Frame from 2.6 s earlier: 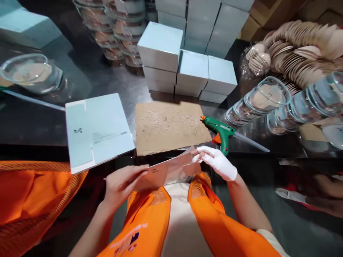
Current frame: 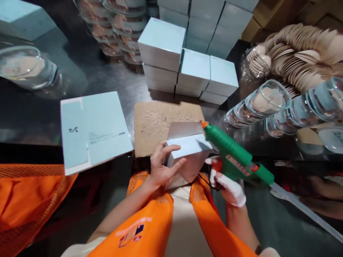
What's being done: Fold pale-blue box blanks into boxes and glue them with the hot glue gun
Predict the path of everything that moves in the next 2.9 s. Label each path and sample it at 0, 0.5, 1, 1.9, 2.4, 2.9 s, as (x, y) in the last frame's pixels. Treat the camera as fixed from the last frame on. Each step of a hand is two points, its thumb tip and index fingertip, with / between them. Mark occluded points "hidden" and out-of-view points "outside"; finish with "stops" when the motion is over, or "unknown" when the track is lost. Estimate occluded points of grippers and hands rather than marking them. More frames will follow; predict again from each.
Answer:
pale-blue cardboard box: (188, 153) (183, 153) (183, 156) (189, 162) (182, 171) (187, 144)
green hot glue gun: (233, 156) (210, 162) (232, 154) (220, 132) stops
left hand: (182, 156)/(178, 148) (184, 160)/(180, 152) (176, 159)/(171, 151) (179, 163)/(175, 152) (171, 160)/(174, 157) (158, 155)/(141, 144)
right hand: (214, 170)/(206, 165) (196, 174)/(200, 170) (221, 163)/(219, 160) (203, 141)/(202, 135) (199, 165)/(192, 158) (216, 174)/(214, 162)

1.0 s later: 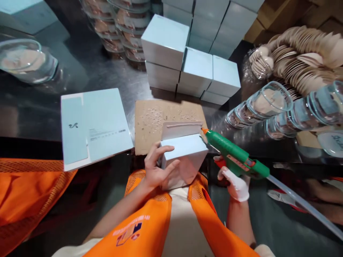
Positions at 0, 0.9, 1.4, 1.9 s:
pale-blue cardboard box: (183, 156) (190, 162) (182, 170) (189, 144)
green hot glue gun: (233, 155) (221, 132) stops
left hand: (177, 159)/(172, 150) (179, 163)/(176, 152) (172, 160)/(175, 156) (160, 154)/(143, 142)
right hand: (222, 164)/(219, 161) (204, 141)/(203, 135) (200, 165)/(193, 158) (216, 175)/(214, 163)

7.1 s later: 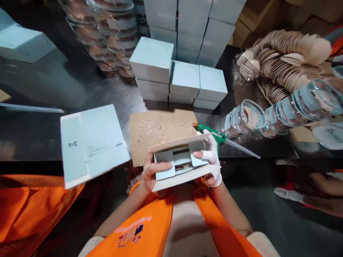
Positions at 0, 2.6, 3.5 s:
pale-blue cardboard box: (181, 163) (184, 158) (189, 164)
green hot glue gun: (212, 134) (228, 155) (211, 136)
left hand: (165, 187)/(166, 166) (177, 162)/(173, 155) (179, 162)/(175, 154)
right hand: (204, 186)/(195, 158) (218, 165)/(216, 162) (203, 145)/(202, 140)

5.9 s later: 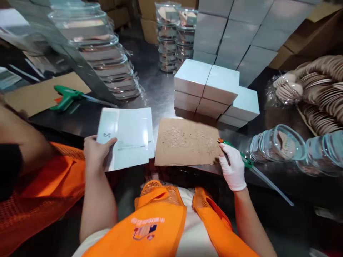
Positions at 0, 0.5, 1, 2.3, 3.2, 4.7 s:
pale-blue cardboard box: (126, 138) (188, 174) (191, 180) hidden (210, 180) (204, 170)
left hand: (114, 138)/(100, 138) (173, 167)/(172, 164) (177, 173)/(182, 168) unknown
right hand: (221, 155)/(220, 146) (227, 161)/(222, 156) (227, 174)/(215, 171) unknown

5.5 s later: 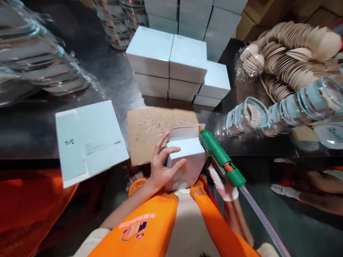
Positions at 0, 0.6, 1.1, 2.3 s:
pale-blue cardboard box: (185, 157) (170, 156) (186, 159) (183, 169)
left hand: (183, 158)/(178, 151) (163, 156)/(159, 150) (177, 161)/(173, 153) (177, 161)/(172, 156)

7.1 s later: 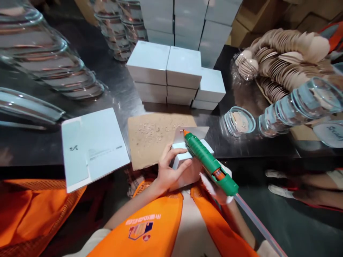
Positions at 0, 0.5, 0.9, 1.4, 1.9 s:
pale-blue cardboard box: (189, 157) (189, 158) (177, 159) (183, 160) (186, 169)
green hot glue gun: (209, 162) (227, 158) (215, 141) stops
left hand: (189, 160)/(186, 154) (186, 160)/(183, 154) (168, 155)/(165, 150) (174, 157)/(172, 153) (172, 157)/(166, 142)
right hand: (198, 172)/(206, 172) (214, 167)/(215, 167) (212, 144)/(208, 150) (219, 138)/(219, 143) (213, 170)/(197, 152)

